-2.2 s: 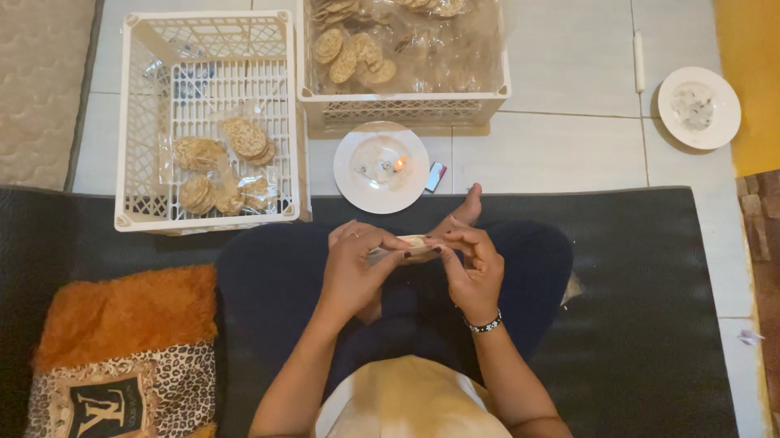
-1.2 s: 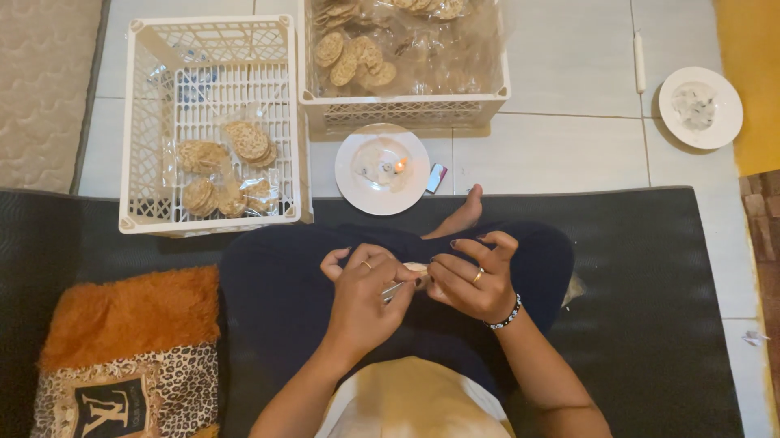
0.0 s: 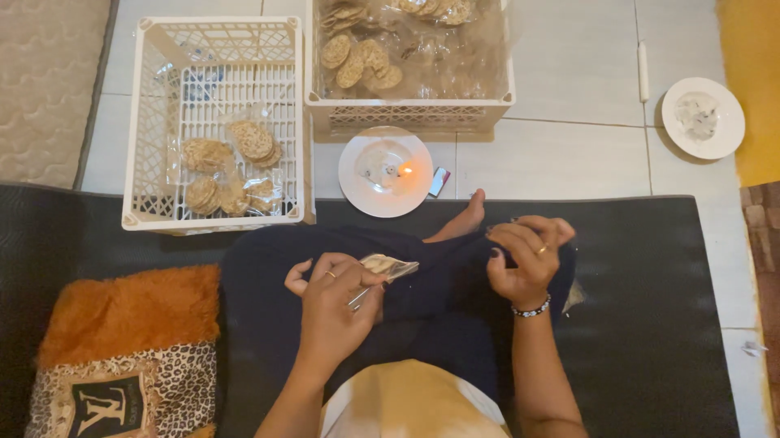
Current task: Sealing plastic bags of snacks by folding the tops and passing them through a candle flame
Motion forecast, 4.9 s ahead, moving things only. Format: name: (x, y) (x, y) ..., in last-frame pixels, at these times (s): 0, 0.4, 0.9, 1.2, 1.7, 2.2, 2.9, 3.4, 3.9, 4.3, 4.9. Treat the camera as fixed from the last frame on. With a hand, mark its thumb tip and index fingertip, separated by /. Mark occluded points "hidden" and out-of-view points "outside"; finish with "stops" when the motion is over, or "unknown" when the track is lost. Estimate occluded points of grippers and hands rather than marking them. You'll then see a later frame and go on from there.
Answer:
clear plastic bag of round crackers: (383, 273) (390, 291) (389, 294) (378, 269) (390, 280) (409, 303) (412, 292) (435, 275) (422, 294) (419, 299) (416, 299)
left hand: (375, 287)/(382, 291) (390, 286)/(395, 294) (374, 290)/(380, 293) (379, 285)/(384, 287) (376, 286)/(376, 299) (376, 294)/(370, 316) (353, 291)/(356, 309) (375, 283)/(362, 295) (411, 290)/(410, 293) (412, 297)/(403, 290) (401, 291)/(391, 286)
right hand: (499, 245)/(490, 239) (418, 270)/(407, 275) (479, 247)/(472, 245) (392, 295)/(390, 270) (408, 287)/(402, 288) (431, 307)/(428, 307) (454, 297)/(445, 305) (468, 279)/(465, 285) (432, 297)/(428, 298) (435, 301)/(428, 301) (441, 301)/(433, 303)

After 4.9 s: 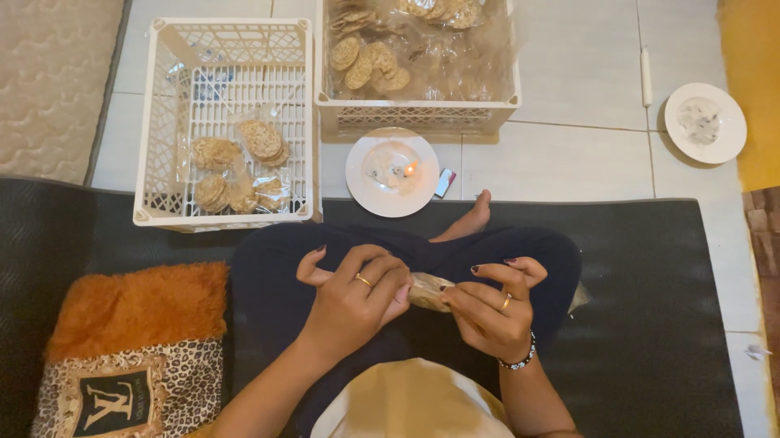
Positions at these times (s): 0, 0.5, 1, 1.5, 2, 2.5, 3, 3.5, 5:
clear plastic bag of round crackers: (428, 292) (428, 295) (422, 289) (442, 267) (434, 306) (436, 286) (442, 282) (439, 245) (425, 196)
left hand: (414, 284)/(404, 279) (392, 273)/(396, 282) (367, 264)/(373, 275) (346, 257)/(352, 266) (448, 300)/(440, 280) (430, 284)/(422, 283) (434, 269)/(429, 267) (428, 226)/(425, 223) (412, 181)/(410, 182)
right hand: (452, 296)/(444, 297) (464, 299)/(455, 302) (460, 296)/(455, 300) (468, 275)/(471, 281) (443, 287)/(448, 295) (451, 277)/(448, 282) (472, 250)/(470, 257) (448, 215)/(442, 214) (430, 171)/(428, 173)

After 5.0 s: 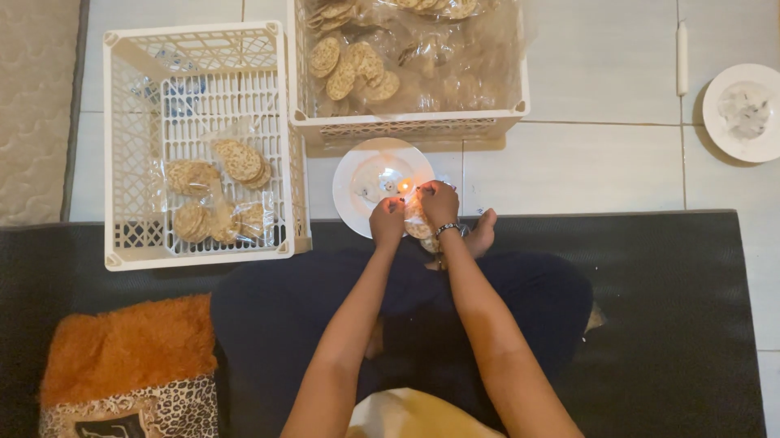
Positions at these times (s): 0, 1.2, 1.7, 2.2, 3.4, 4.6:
clear plastic bag of round crackers: (417, 218) (414, 220) (414, 225) (417, 247) (395, 253) (394, 254)
left hand: (400, 203)/(400, 202) (394, 204)/(395, 205) (394, 207)/(392, 211) (402, 240)/(400, 239) (385, 256)/(383, 255) (387, 258)/(385, 257)
right hand: (421, 190)/(419, 191) (413, 191)/(413, 193) (410, 195)/(409, 197) (424, 225)/(418, 222) (399, 258)/(399, 241) (401, 250)/(398, 245)

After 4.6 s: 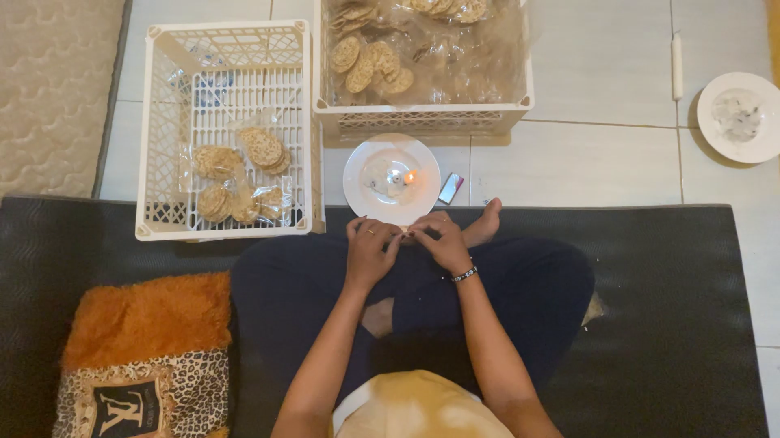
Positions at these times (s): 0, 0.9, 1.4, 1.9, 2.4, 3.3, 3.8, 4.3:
left hand: (400, 237)/(398, 235) (403, 188)/(399, 192) (400, 187)/(398, 192) (399, 187)/(396, 191) (398, 189)/(396, 193) (398, 209)/(400, 205) (405, 224)/(411, 223) (406, 227)/(413, 226)
right hand: (412, 232)/(410, 227) (418, 191)/(419, 191) (416, 189)/(419, 189) (416, 188)/(418, 189) (415, 188)/(416, 189) (419, 207)/(420, 195) (425, 236)/(430, 214) (419, 238)/(448, 191)

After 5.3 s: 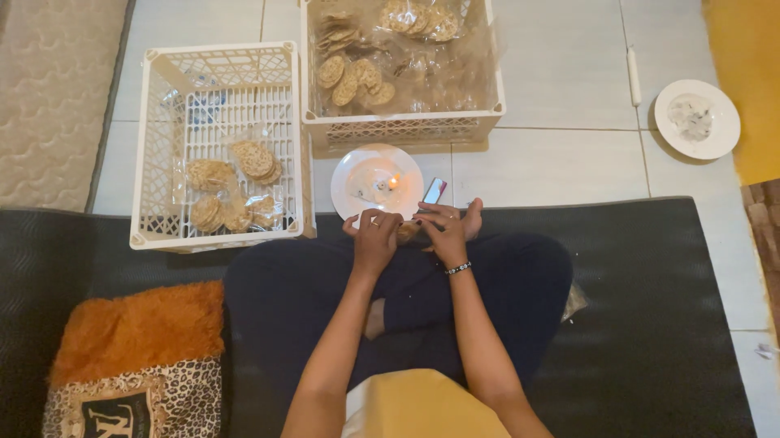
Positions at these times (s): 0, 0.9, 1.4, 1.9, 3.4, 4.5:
left hand: (397, 223)/(401, 221) (399, 224)/(402, 221) (399, 224)/(401, 222) (398, 222)/(399, 221) (379, 195)/(377, 195) (373, 193)/(372, 194)
right hand: (413, 226)/(412, 217) (412, 220)/(409, 209) (411, 219)/(410, 212) (421, 211)/(415, 206) (403, 187)/(402, 189) (395, 187)/(397, 187)

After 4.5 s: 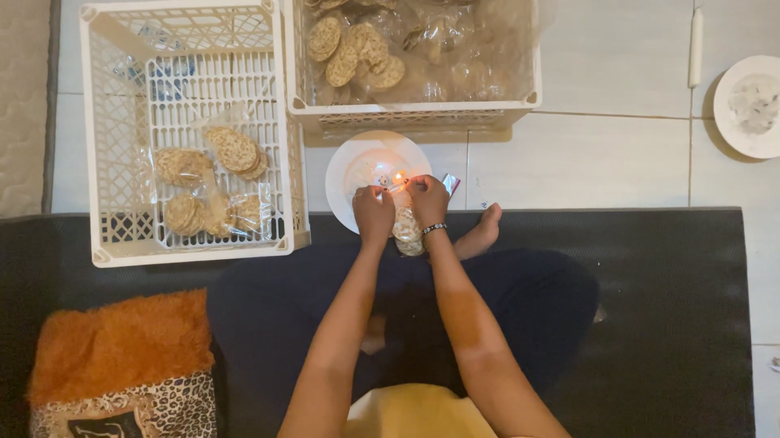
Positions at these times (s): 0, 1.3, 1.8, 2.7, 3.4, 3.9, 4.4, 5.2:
clear plastic bag of round crackers: (407, 226) (408, 229) (407, 232) (423, 260) (424, 261) (427, 261) (428, 258) (416, 232)
left hand: (384, 192)/(382, 192) (385, 196)/(383, 196) (401, 203)/(392, 201) (414, 253)/(417, 253) (414, 253)/(417, 253) (416, 254)/(419, 253) (417, 252)/(417, 251) (400, 198)/(393, 200)
right hand: (409, 182)/(410, 181) (409, 184)/(410, 183) (418, 193)/(417, 192) (424, 260)/(430, 243) (424, 261)/(434, 231) (423, 263)/(445, 220) (433, 248)/(435, 230) (422, 191)/(420, 188)

